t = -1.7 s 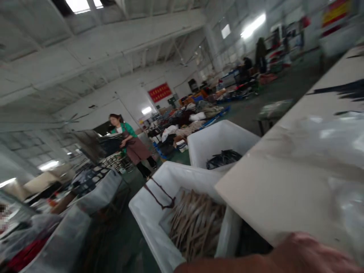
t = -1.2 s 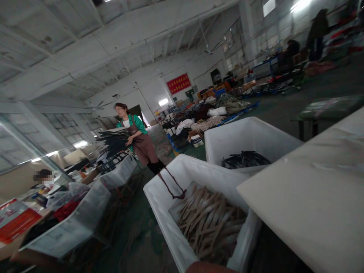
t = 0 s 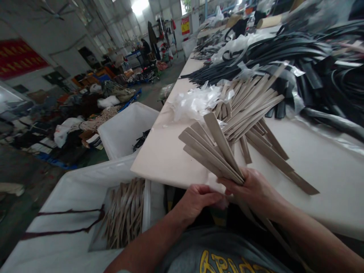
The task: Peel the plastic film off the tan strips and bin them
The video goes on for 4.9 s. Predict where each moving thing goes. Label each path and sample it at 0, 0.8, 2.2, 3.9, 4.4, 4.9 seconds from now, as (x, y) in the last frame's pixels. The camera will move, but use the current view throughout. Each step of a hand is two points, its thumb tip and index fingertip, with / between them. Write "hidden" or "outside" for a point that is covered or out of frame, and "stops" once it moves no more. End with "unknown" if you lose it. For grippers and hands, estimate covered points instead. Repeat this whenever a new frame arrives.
bunch of tan strips: (227, 167) (252, 188) (245, 175) hidden (286, 168) (219, 162)
tan strip: hidden (234, 181) (215, 169) hidden hidden hidden
clear plastic film sleeve: (217, 186) (199, 149) (209, 162) hidden hidden hidden
clear plastic film sleeve: hidden hidden hidden (201, 151) (211, 151) (204, 150)
left hand: (222, 193)/(224, 199) (213, 161)/(210, 164) (213, 167)/(217, 168) (152, 162)/(153, 157) (215, 166)/(218, 168) unknown
right hand: (224, 179)/(229, 188) (251, 200)/(256, 207) (230, 187)/(235, 200) unknown

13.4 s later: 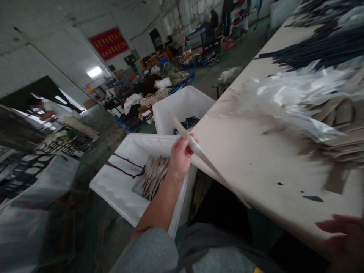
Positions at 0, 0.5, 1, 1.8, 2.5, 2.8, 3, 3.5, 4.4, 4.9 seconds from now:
clear plastic film sleeve: hidden hidden (315, 125) (328, 215) (316, 197) (328, 195) (352, 223) (299, 175) (284, 167) (315, 172)
left hand: (189, 137)/(193, 137) (178, 146)/(177, 142) (299, 135)/(309, 126) (327, 201)/(338, 210) (335, 259)/(335, 254) (351, 271)/(282, 252) (351, 234)/(326, 214) (299, 169)/(283, 174) (339, 185)/(321, 190) (326, 191)/(330, 196)

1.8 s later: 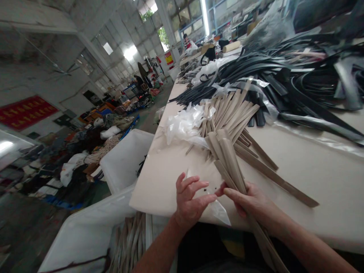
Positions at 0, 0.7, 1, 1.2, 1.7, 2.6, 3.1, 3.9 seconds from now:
bunch of tan strips: (236, 178) (220, 167) (224, 163) (225, 164) (242, 179) (220, 185) (232, 189) (224, 196)
tan strip: hidden hidden hidden hidden hidden hidden (209, 192) (202, 200)
clear plastic film sleeve: (213, 205) (202, 198) (207, 191) (219, 204) (193, 185) (184, 186) (198, 179) (199, 196)
left hand: (209, 195)/(216, 198) (211, 245)/(216, 238) (211, 251)/(202, 263) (216, 216)/(212, 205) (187, 184)/(190, 188) (203, 184)/(206, 189) (203, 191)/(211, 190) (179, 182)/(186, 180)
right hand: (222, 188)/(221, 193) (206, 189)/(208, 182) (214, 190)/(213, 184) (217, 193)/(214, 187) (236, 198)/(236, 215) (216, 207)/(223, 222) (224, 213)/(235, 233) (218, 217)/(229, 235)

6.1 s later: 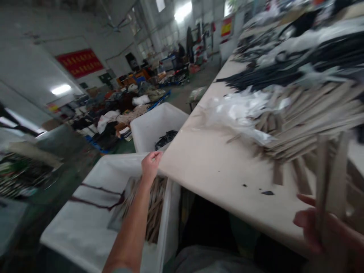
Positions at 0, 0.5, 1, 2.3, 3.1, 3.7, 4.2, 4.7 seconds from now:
bunch of tan strips: hidden hidden hidden (279, 175) (309, 219) (311, 209) (292, 203) (287, 202)
tan strip: hidden hidden hidden hidden (288, 208) (278, 201) (257, 183) (252, 181)
clear plastic film sleeve: hidden (271, 137) (268, 143) (242, 167) (248, 154) (249, 151) (228, 137) (254, 158)
left hand: (162, 153)/(162, 152) (262, 146)/(273, 137) (266, 148)/(269, 149) (266, 195)/(262, 204) (251, 161)/(247, 164) (269, 183)/(262, 186) (264, 184)/(264, 180) (256, 175)/(258, 179)

